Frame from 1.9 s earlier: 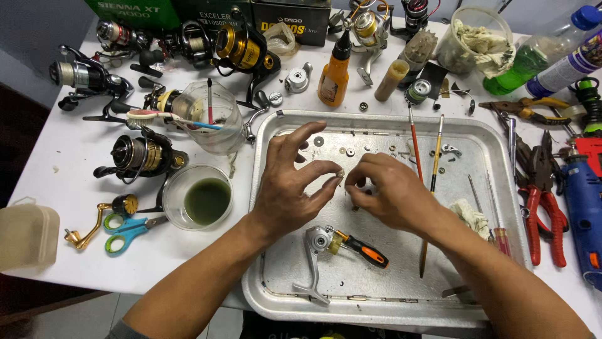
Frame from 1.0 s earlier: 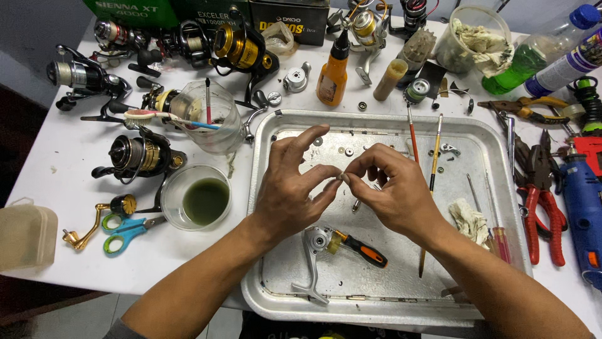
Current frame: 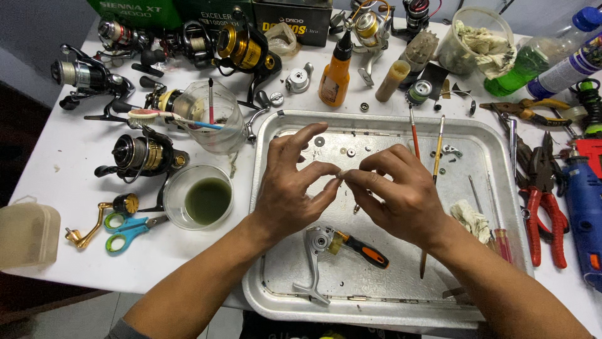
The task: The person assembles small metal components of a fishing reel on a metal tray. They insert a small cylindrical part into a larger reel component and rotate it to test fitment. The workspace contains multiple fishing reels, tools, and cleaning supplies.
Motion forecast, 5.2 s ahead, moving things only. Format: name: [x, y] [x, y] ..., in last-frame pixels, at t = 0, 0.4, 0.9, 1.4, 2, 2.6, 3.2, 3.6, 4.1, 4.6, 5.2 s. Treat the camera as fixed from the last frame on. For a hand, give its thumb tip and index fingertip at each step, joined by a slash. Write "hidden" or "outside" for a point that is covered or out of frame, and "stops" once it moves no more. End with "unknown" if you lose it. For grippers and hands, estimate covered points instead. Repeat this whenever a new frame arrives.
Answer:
small white roller clutch cage: [340, 175] [340, 175] [340, 175] [334, 164] [336, 165] [340, 169] [340, 170] [340, 171] [340, 170] [343, 172] [344, 174]
left hand: [339, 175]/[338, 172] [340, 175]/[338, 172] [341, 174]/[338, 171] [333, 165]/[332, 159] [336, 167]/[336, 158] [340, 169]/[339, 167] [339, 173]/[339, 166] [340, 174]/[339, 167] [341, 174]/[340, 164] [341, 176]/[344, 163] [345, 178]/[347, 163]
right hand: [354, 175]/[347, 177] [354, 176]/[347, 177] [355, 174]/[346, 176] [333, 196]/[332, 186] [341, 175]/[344, 174] [346, 170]/[348, 167] [353, 170]/[353, 171] [354, 172]/[349, 167] [351, 177]/[354, 159] [353, 175]/[351, 166] [355, 172]/[354, 167]

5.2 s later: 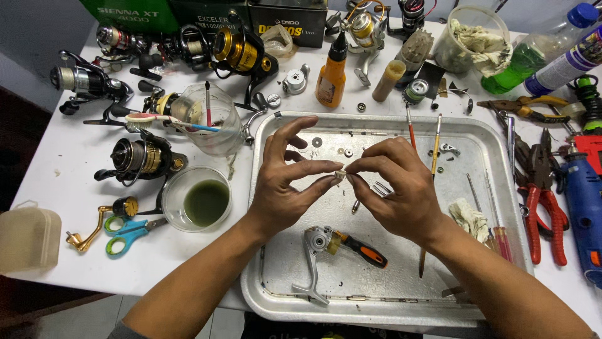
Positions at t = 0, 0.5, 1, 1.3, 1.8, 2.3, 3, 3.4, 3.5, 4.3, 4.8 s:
left hand: [341, 178]/[342, 163] [342, 178]/[343, 168] [338, 174]/[338, 166] [334, 169]/[332, 161] [334, 170]/[332, 161] [334, 168]/[332, 165] stops
right hand: [351, 171]/[350, 167] [351, 171]/[350, 169] [370, 161]/[363, 157] [360, 176]/[359, 171] [341, 186]/[345, 182] [345, 181]/[348, 175] [339, 170]/[342, 167] stops

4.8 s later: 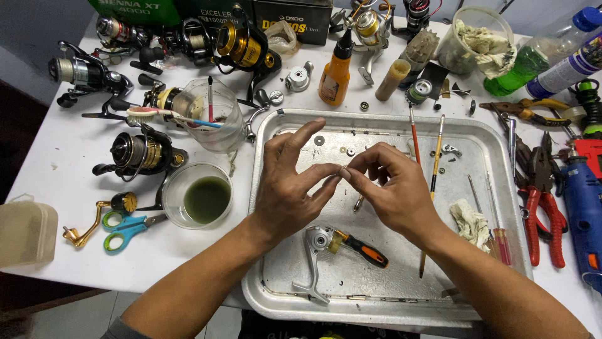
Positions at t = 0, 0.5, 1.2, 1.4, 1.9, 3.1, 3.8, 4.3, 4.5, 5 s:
right hand: [344, 170]/[350, 168] [348, 168]/[347, 167] [349, 171]/[349, 171] [346, 172]/[347, 172] [347, 173]/[350, 170] [349, 193]/[353, 187] [343, 172]/[347, 168] [348, 172]/[358, 166] [358, 166]/[359, 151] [356, 170]/[353, 164]

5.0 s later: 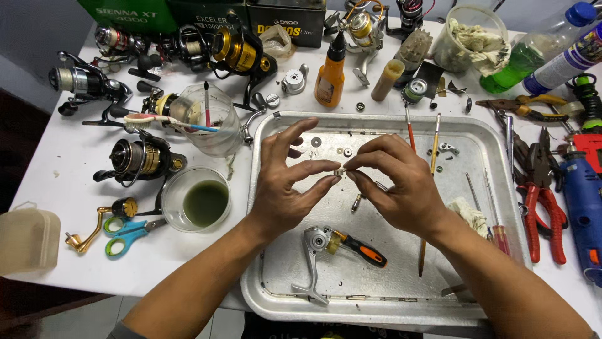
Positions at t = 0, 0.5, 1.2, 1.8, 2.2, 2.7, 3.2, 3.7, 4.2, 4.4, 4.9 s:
left hand: [339, 174]/[339, 164] [340, 183]/[341, 176] [341, 183]/[344, 175] [342, 182]/[342, 172] [338, 174]/[337, 163] [338, 173]/[339, 163] [337, 173]/[338, 162] [338, 171]/[337, 163] [338, 173]/[337, 164] stops
right hand: [351, 169]/[348, 164] [347, 179]/[346, 176] [353, 170]/[346, 170] [352, 170]/[347, 165] [351, 182]/[352, 175] [346, 190]/[352, 186] [351, 185]/[354, 181] [344, 197]/[346, 191] [340, 193]/[344, 188] [343, 193]/[346, 188] [346, 176]/[349, 173]

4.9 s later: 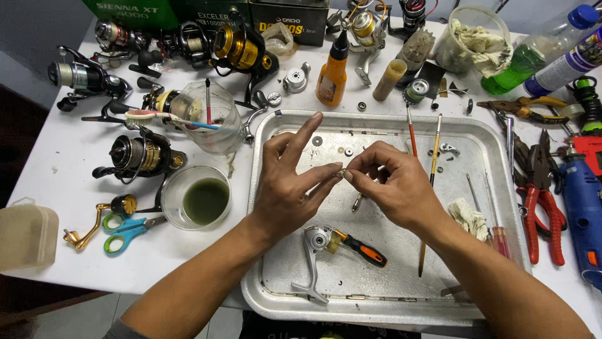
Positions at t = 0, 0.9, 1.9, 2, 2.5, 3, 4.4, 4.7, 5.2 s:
small steel clutch ring: hidden hidden [364, 186] [363, 184] [345, 170] [343, 166] [338, 170] [340, 173] [343, 178]
left hand: [340, 172]/[340, 167] [345, 183]/[348, 175] [341, 177]/[338, 166] [342, 177]/[338, 165] [342, 175]/[339, 164] [340, 172]/[339, 162] [327, 169]/[335, 165] [330, 171]/[338, 166] [342, 186]/[345, 174]
right hand: [348, 176]/[350, 172] [350, 186]/[349, 176] [369, 194]/[368, 184] [368, 192]/[370, 181] [351, 178]/[353, 162] [347, 175]/[348, 158] [341, 178]/[347, 166] [341, 177]/[346, 165] [344, 179]/[351, 167]

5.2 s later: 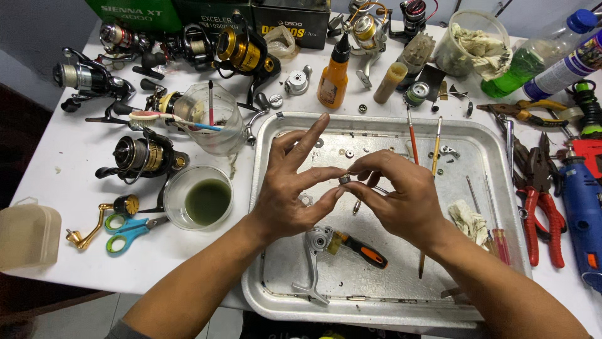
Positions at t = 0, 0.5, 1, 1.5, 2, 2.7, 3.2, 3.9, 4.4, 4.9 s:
small white roller clutch cage: [344, 178] [349, 186] [349, 194] [349, 192] [350, 188] [363, 178] [368, 171] [384, 169] [375, 193] [369, 207]
small steel clutch ring: [344, 179] [349, 187] [349, 194] [349, 192] [350, 188] [363, 178] [368, 171] [385, 169] [376, 194] [370, 208]
silver reel body with foot: [317, 248] [317, 248] [317, 248] [317, 248] [317, 248] [317, 248] [322, 242] [343, 203] [338, 184] [334, 181]
left hand: [343, 187]/[346, 175] [345, 191]/[349, 181] [347, 205]/[351, 188] [351, 200]/[348, 184] [351, 192]/[347, 182] [347, 204]/[341, 203] [326, 260]/[336, 233] [346, 217]/[353, 184] [350, 197]/[336, 167] [346, 192]/[329, 166]
right hand: [345, 180]/[352, 168] [346, 186]/[350, 181] [351, 189]/[353, 193] [365, 194]/[360, 179] [350, 194]/[354, 181] [365, 185]/[371, 176] [368, 177]/[375, 169] [384, 177]/[392, 169] [374, 200]/[387, 187] [366, 216]/[380, 202]

